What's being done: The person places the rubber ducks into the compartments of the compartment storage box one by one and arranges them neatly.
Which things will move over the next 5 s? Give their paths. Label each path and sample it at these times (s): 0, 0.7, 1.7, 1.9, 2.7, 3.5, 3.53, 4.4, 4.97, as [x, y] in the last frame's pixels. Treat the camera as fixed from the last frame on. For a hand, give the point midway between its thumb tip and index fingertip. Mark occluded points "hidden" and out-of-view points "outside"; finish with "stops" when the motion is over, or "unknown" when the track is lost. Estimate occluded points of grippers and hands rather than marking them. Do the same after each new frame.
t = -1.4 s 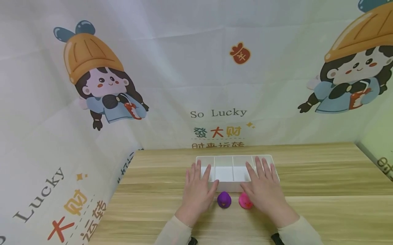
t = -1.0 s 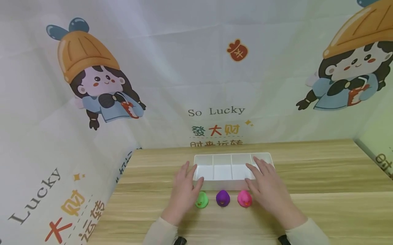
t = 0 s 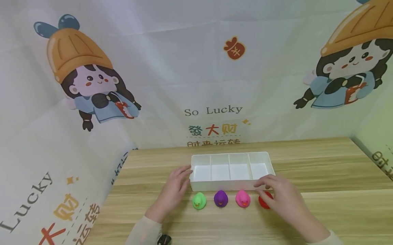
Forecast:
red rubber duck: [265, 200] [265, 200] [265, 200] [265, 200] [261, 197] [252, 190] [252, 189] [242, 181] [234, 176]
right hand: [247, 184] [252, 192] [255, 198] [255, 197] [251, 193] [241, 185] [241, 185] [231, 177] [225, 173]

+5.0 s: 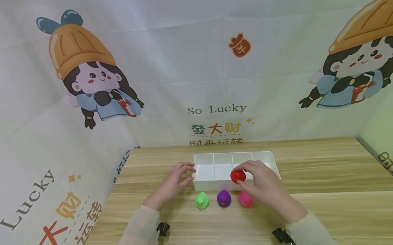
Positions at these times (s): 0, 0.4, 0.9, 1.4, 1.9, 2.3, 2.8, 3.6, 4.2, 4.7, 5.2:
red rubber duck: [238, 176] [234, 174] [228, 173] [222, 171] [217, 170] [213, 169] [208, 169] [204, 168] [205, 170] stops
right hand: [229, 173] [225, 171] [219, 170] [214, 169] [209, 167] [206, 166] [201, 167] [198, 165] [198, 168] stops

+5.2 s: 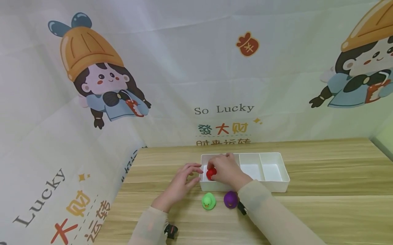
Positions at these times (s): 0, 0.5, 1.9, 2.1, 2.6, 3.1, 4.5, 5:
right hand: [204, 169] [204, 170] [231, 176] [235, 175] [243, 175] [247, 181] [245, 197] [246, 195]

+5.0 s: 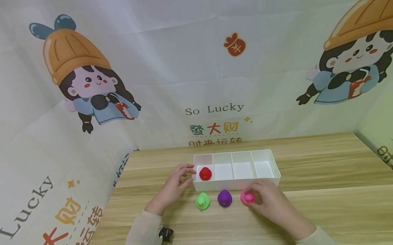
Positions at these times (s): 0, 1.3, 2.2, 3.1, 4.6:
pink rubber duck: [248, 197] [246, 188] [242, 183] [235, 177] [223, 170]
right hand: [239, 193] [235, 183] [231, 178] [224, 173] [214, 167]

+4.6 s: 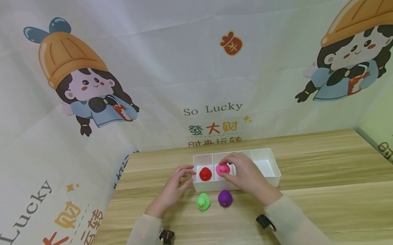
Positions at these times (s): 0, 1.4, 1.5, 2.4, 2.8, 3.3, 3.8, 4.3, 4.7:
right hand: [214, 167] [212, 167] [212, 167] [214, 169] [213, 168] [212, 165] [214, 165] [217, 169] [219, 174]

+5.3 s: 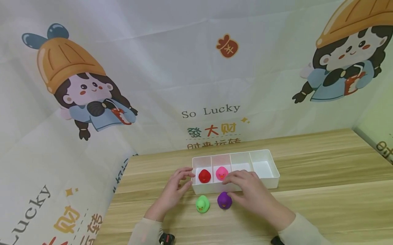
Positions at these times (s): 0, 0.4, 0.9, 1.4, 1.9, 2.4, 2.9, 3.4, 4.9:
right hand: [219, 184] [218, 188] [217, 192] [217, 195] [217, 197] [217, 197] [216, 198] [215, 197] [218, 192]

